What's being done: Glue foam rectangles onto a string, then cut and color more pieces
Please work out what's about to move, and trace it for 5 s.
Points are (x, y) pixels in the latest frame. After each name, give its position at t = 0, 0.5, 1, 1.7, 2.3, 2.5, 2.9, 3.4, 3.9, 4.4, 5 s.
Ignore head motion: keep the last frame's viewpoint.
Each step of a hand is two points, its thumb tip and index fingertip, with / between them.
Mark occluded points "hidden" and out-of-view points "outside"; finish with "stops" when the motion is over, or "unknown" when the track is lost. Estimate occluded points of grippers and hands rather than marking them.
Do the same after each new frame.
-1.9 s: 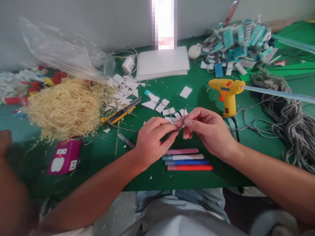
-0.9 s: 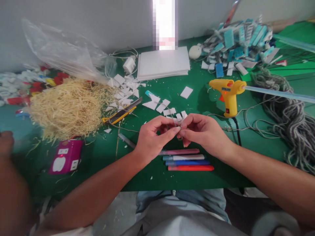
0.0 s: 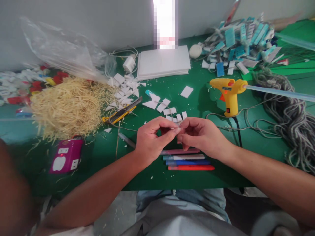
left hand: (179, 129)/(177, 131) (177, 127)/(173, 131) (175, 127)/(169, 130) (166, 127)/(158, 130) (180, 134)/(176, 136) (171, 124)/(175, 122) (189, 134)/(183, 133) (189, 130)/(186, 137) (185, 128)/(183, 137) (178, 125)/(183, 125) (177, 133)/(179, 132)
right hand: (174, 141)/(181, 136) (174, 133)/(178, 132) (184, 127)/(178, 119) (183, 127)/(178, 122) (175, 138)/(173, 139) (178, 134)/(176, 136) (179, 128)/(181, 130) (188, 123)/(185, 116) (184, 128)/(178, 125) (182, 126)/(180, 129) (183, 130)/(181, 135)

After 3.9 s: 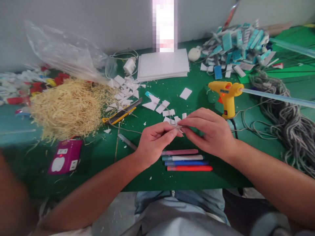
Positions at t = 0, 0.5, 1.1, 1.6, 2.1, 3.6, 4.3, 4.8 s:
left hand: (183, 129)/(181, 138) (177, 126)/(181, 126) (176, 134)/(178, 132) (177, 131)/(176, 137) (175, 131)/(175, 134) (173, 130)/(180, 131) (180, 132)/(178, 134) (184, 129)/(177, 131)
right hand: (183, 128)/(177, 126) (180, 127)/(179, 129) (182, 131)/(180, 135) (181, 131)/(176, 131) (178, 131)/(181, 134) (178, 135)/(179, 138) (183, 128)/(184, 133) (181, 132)/(179, 131)

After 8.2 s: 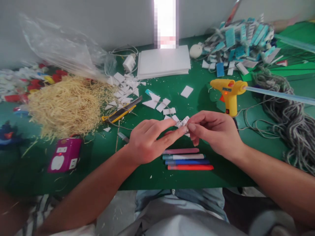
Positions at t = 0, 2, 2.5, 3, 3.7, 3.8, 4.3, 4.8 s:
grey string with foam rectangles: (181, 122) (173, 79) hidden hidden hidden hidden hidden hidden
right hand: (185, 126)/(189, 131) (183, 115)/(178, 118) (180, 117)/(174, 118) (180, 118)/(174, 119) (182, 117)/(174, 119) (182, 117)/(175, 119) (181, 117)/(174, 120) (179, 118)/(172, 119)

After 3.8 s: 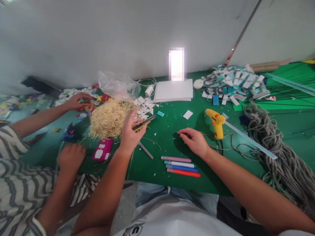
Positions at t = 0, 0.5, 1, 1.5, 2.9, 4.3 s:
left hand: (143, 125)/(139, 115) (148, 123)/(150, 124) (140, 121)/(141, 116) (140, 123)/(142, 118) (159, 102)/(156, 93) unknown

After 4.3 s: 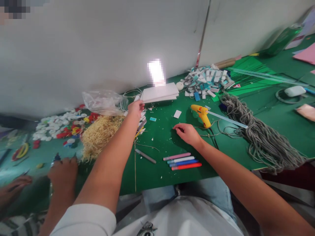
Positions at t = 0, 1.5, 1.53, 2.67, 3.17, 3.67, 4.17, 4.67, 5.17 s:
white foam sheet: hidden (100, 105) (98, 105) (171, 133) (136, 139) (158, 127) (143, 124) (168, 131) (170, 133)
right hand: (176, 130)/(171, 131) (171, 130)/(170, 127) (172, 129)/(171, 128) (180, 146)/(175, 135) (185, 140)/(179, 134) (190, 135)/(185, 131) (190, 134)/(185, 132) (184, 141)/(181, 132) (181, 143)/(177, 133)

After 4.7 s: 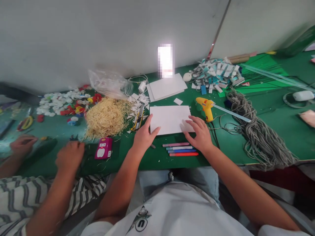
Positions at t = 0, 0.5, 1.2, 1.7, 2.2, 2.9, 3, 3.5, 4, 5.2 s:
yellow and black utility knife: (139, 118) (139, 118) (141, 116) (142, 115) (139, 114) (134, 112) (139, 112) (160, 104) (175, 102) (181, 108)
left hand: (159, 128)/(153, 116) (142, 136)/(141, 135) (142, 118)/(140, 116) (142, 119)/(141, 118) unknown
right hand: (185, 131)/(184, 122) (182, 132)/(179, 123) (184, 129)/(182, 122) (184, 129)/(182, 122) (185, 130)/(182, 122) (182, 130)/(176, 124) (180, 128)/(174, 122) (176, 128)/(169, 120) (174, 133)/(170, 120) (175, 135)/(170, 120)

